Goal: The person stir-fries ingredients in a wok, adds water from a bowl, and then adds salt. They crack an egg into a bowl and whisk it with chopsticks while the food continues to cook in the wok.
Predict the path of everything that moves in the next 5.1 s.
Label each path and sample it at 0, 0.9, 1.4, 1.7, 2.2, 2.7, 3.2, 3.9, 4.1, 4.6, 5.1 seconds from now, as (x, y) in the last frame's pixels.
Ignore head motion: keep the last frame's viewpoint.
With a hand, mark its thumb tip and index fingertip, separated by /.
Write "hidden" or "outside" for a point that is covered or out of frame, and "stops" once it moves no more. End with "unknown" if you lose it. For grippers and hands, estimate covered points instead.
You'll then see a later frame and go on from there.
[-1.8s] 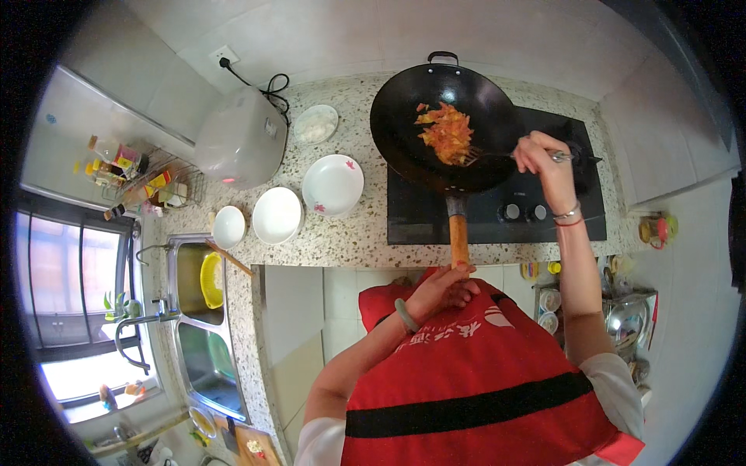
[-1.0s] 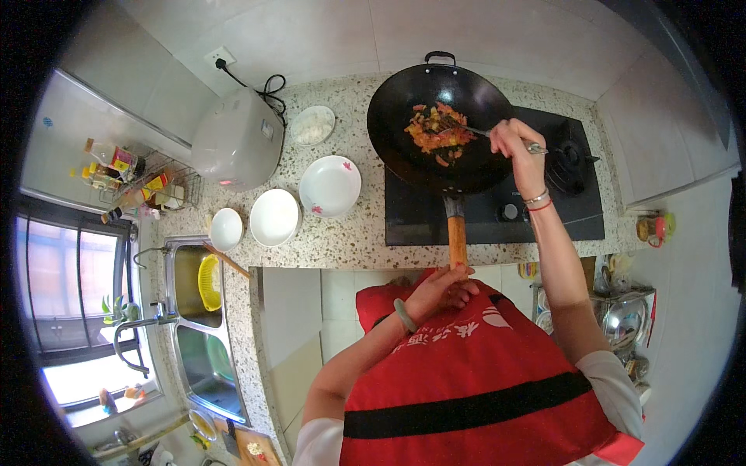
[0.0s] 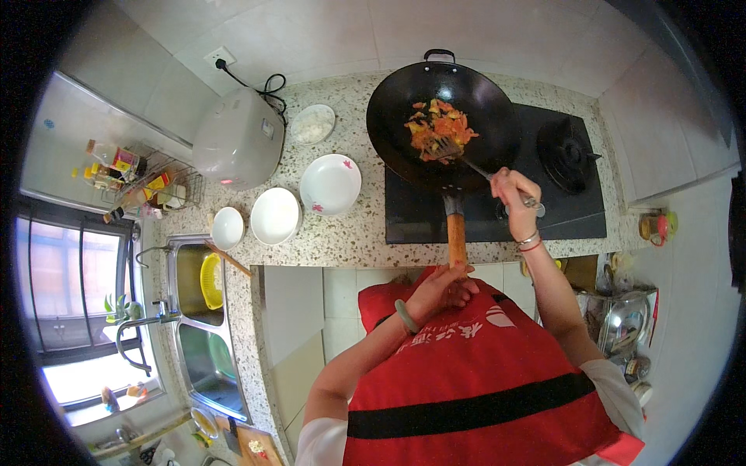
metal slotted spatula: (478, 170) (499, 152) (487, 147) (472, 154) (470, 145) (510, 164) (475, 128) (502, 157) (508, 159) (480, 120) (472, 169)
right hand: (503, 174)/(512, 195) (522, 154)/(531, 177) (506, 149)/(515, 170) (488, 159)/(498, 176) (487, 150)/(497, 170) (525, 143)/(540, 169) (493, 127)/(501, 147) (522, 163)/(534, 183) (519, 159)/(533, 176) (496, 129)/(504, 148) (493, 177)/(500, 196)

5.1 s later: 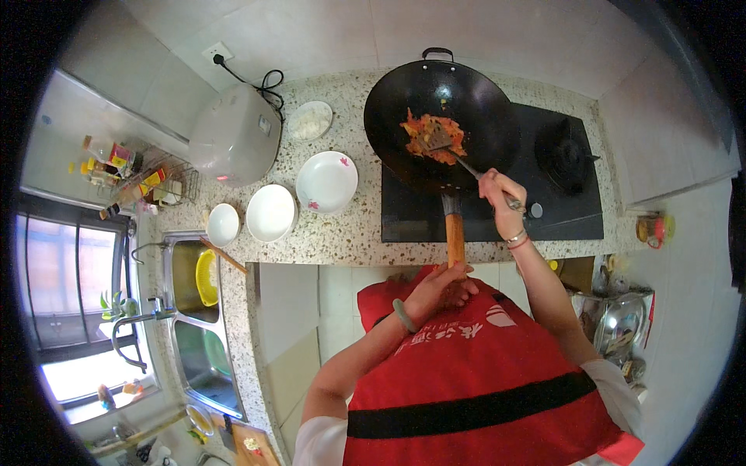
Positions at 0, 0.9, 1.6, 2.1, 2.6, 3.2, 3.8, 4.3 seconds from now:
metal slotted spatula: (470, 169) (504, 150) (475, 119) (476, 172) (484, 175) (473, 164) (468, 157) (503, 154)
right hand: (491, 178)/(498, 196) (527, 147)/(533, 171) (507, 113)/(509, 133) (502, 181)/(507, 203) (507, 178)/(517, 201) (495, 164)/(501, 187) (490, 160)/(497, 183) (527, 144)/(538, 172)

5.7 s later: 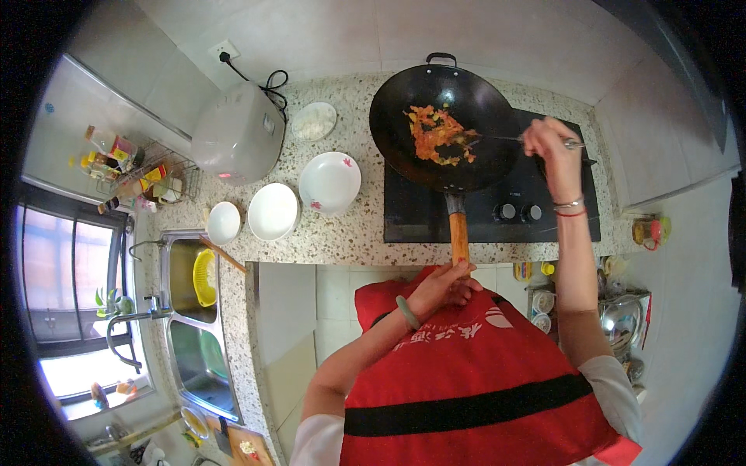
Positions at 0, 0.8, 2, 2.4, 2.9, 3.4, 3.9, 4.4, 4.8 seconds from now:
metal slotted spatula: (513, 139) (479, 138) (496, 123) (484, 148) (497, 155) (495, 148) (482, 134) (472, 147) (477, 152)
right hand: (532, 121)/(543, 147) (502, 130)/(511, 153) (503, 125)/(513, 143) (507, 151)/(512, 174) (520, 161)/(524, 183) (511, 143)/(519, 166) (493, 128)/(507, 151) (490, 148)/(502, 171) (494, 148)/(503, 171)

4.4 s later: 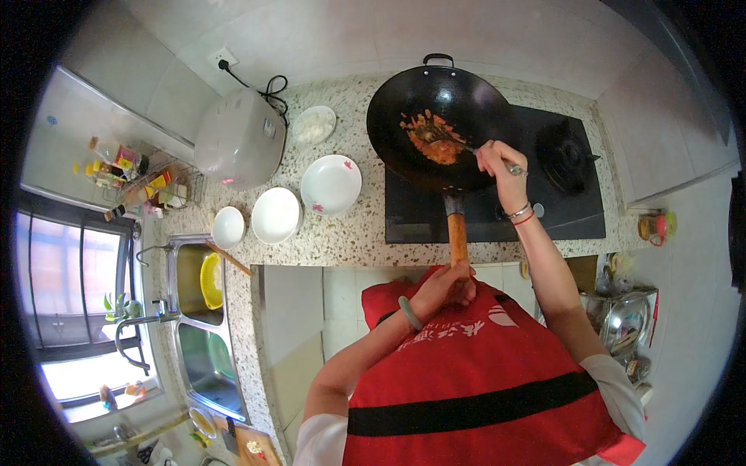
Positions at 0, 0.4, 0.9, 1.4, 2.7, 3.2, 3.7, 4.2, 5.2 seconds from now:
metal slotted spatula: (469, 148) (474, 153) (503, 159) (475, 143) (477, 114) (481, 161) (491, 170) (516, 169) (471, 166)
right hand: (487, 148)/(500, 171) (491, 148)/(501, 171) (524, 139)/(539, 162) (493, 140)/(503, 160) (491, 121)/(502, 140) (504, 162)/(512, 186) (515, 172)/(522, 195) (541, 160)/(553, 186) (500, 173)/(505, 196)

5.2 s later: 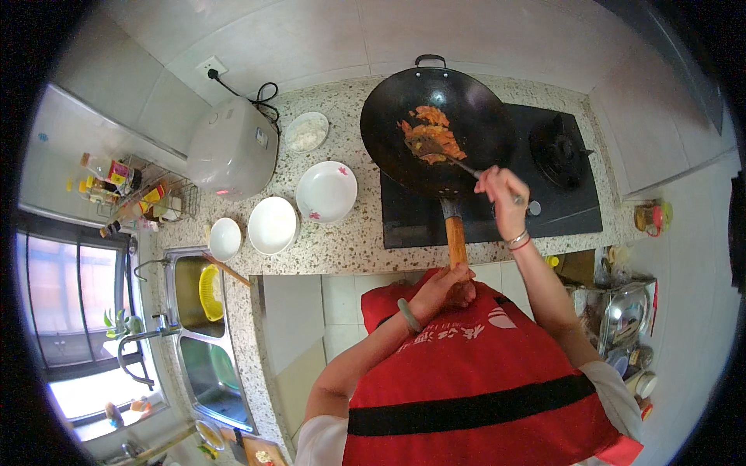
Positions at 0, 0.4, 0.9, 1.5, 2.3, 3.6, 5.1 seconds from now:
metal slotted spatula: (466, 168) (501, 156) (468, 151) (475, 143) (497, 167) (475, 135) (472, 130)
right hand: (496, 174)/(501, 196) (516, 152)/(528, 174) (488, 159)/(495, 178) (496, 144)/(502, 167) (516, 152)/(529, 177) (480, 144)/(496, 153) (505, 115)/(508, 134)

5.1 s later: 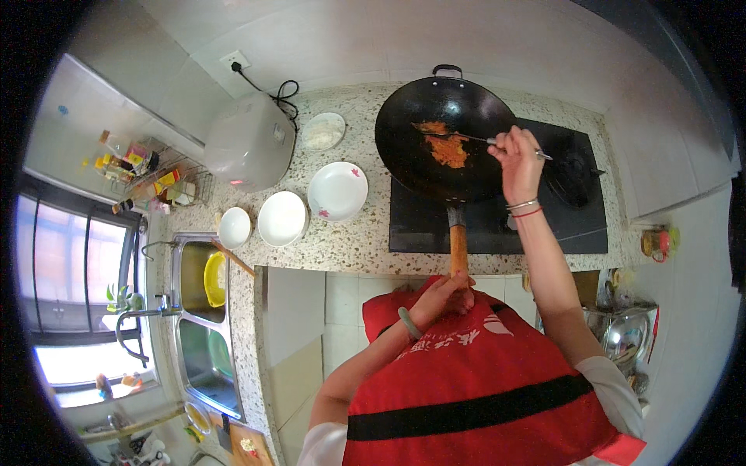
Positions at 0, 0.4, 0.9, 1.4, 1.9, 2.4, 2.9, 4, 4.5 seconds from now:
metal slotted spatula: (483, 140) (491, 163) (510, 167) (508, 163) (522, 172) (507, 181) (491, 175) (351, 257) hidden
left hand: (461, 270)/(471, 283) (461, 270)/(472, 283) (459, 269)/(469, 285) (459, 269)/(469, 280) (459, 268)/(471, 278) (433, 262)/(444, 262) (302, 241)/(300, 243) (231, 350)/(229, 349) (258, 362)/(263, 364)
right hand: (516, 127)/(518, 146) (513, 163)/(517, 186) (528, 172)/(536, 194) (524, 156)/(534, 179) (537, 162)/(547, 186) (571, 189)/(555, 204) (556, 211)/(545, 206) (237, 315)/(240, 320) (227, 336)/(232, 338)

